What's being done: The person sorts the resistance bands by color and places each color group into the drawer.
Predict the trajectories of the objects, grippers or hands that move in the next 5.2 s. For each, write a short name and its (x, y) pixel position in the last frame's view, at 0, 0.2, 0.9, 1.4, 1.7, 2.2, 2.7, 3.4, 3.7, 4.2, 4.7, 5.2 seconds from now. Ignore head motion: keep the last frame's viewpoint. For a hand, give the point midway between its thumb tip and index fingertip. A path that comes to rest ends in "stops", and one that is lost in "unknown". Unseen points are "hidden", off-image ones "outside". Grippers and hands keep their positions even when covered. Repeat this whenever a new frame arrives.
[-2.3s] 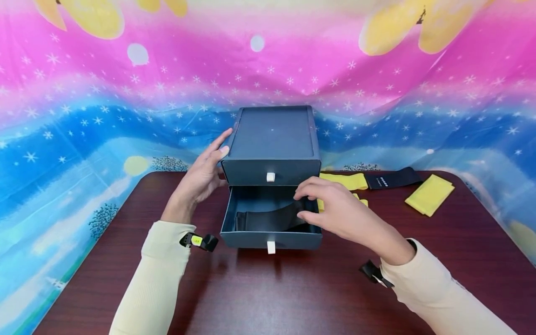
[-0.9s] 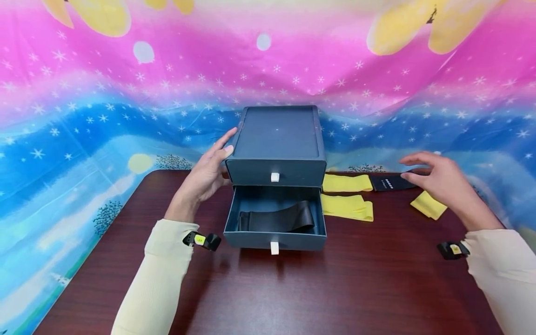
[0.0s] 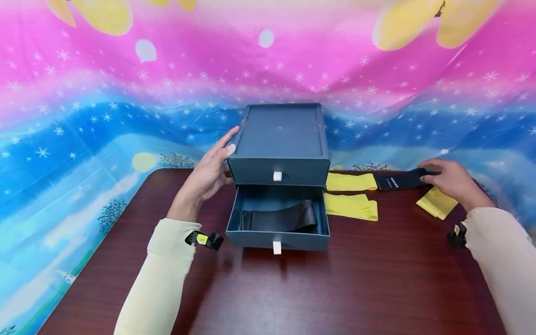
black resistance band with white print: (400, 181) (401, 181) (403, 182) (402, 182) (402, 183) (404, 176) (402, 169) (381, 168) (364, 172) (314, 186) (266, 198) (251, 202)
right hand: (425, 171) (426, 173) (426, 176) (424, 177) (426, 174) (420, 164) (415, 154) (405, 152) (387, 157) (329, 173) (268, 183) (251, 191)

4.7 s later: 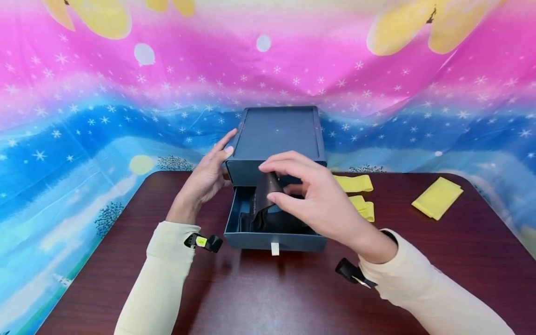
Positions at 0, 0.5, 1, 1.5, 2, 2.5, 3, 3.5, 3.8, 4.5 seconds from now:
black resistance band with white print: (264, 199) (249, 204) (269, 217) (274, 220) (275, 221) (276, 219) (276, 219) (276, 219) (276, 219) hidden
blue drawer with white tab: (275, 233) (275, 233) (275, 233) (275, 233) (275, 233) (275, 233) (275, 233) (276, 227) (276, 225) (273, 201)
right hand: (266, 184) (249, 192) (279, 204) (293, 211) (301, 211) (295, 234) (281, 255) (273, 254) (273, 248) (275, 207)

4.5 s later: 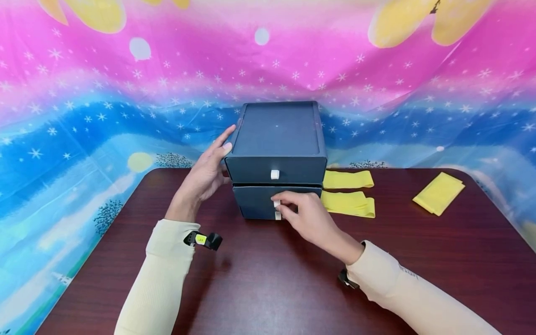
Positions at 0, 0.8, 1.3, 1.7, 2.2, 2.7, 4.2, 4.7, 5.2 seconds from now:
blue drawer with white tab: (266, 215) (266, 215) (272, 212) (273, 213) (275, 226) (277, 238) stops
right hand: (275, 205) (283, 217) (277, 218) (278, 221) (277, 242) (277, 266) (364, 197) stops

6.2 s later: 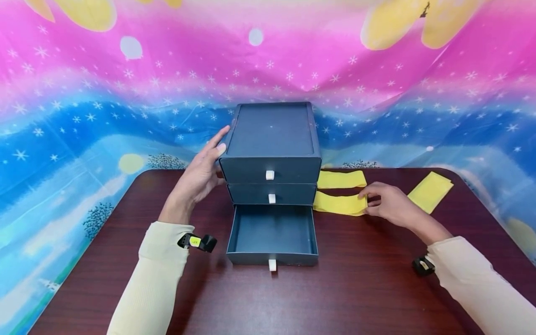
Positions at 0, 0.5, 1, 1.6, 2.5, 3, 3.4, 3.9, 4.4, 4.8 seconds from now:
yellow resistance band: (341, 205) (341, 201) (351, 198) (326, 208) (248, 228) (244, 232) (256, 236) (267, 239) (274, 240) (274, 240)
right hand: (364, 207) (362, 195) (363, 188) (336, 199) (247, 218) (245, 223) (270, 233) (288, 239) (302, 231) (337, 197)

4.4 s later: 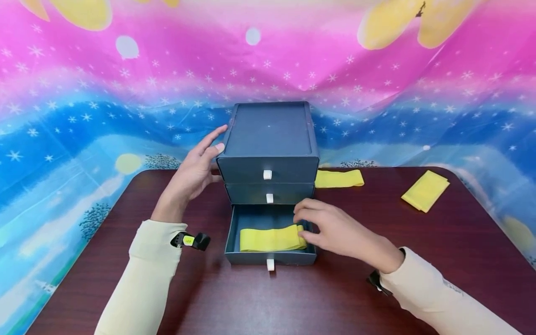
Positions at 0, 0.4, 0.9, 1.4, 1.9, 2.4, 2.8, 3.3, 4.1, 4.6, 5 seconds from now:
yellow resistance band: (339, 179) (339, 179) (339, 179) (337, 179) (337, 179) (338, 179) (337, 179) (342, 180) (347, 189) (338, 200) (313, 215)
right hand: (300, 231) (334, 196) (360, 172) (359, 176) (358, 178) (358, 178) (355, 172) (357, 170) (358, 177) (348, 189) (323, 203)

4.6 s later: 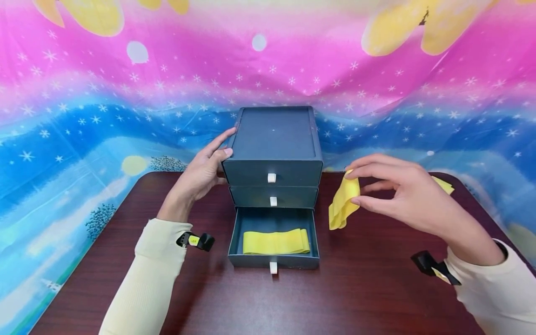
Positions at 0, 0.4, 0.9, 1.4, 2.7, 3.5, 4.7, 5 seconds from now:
yellow resistance band: (343, 201) (319, 213) (279, 227) (247, 229) (249, 233) (271, 241) (279, 243) (279, 243)
right hand: (351, 192) (326, 206) (279, 218) (244, 220) (252, 222) (287, 238) (322, 226) (343, 220)

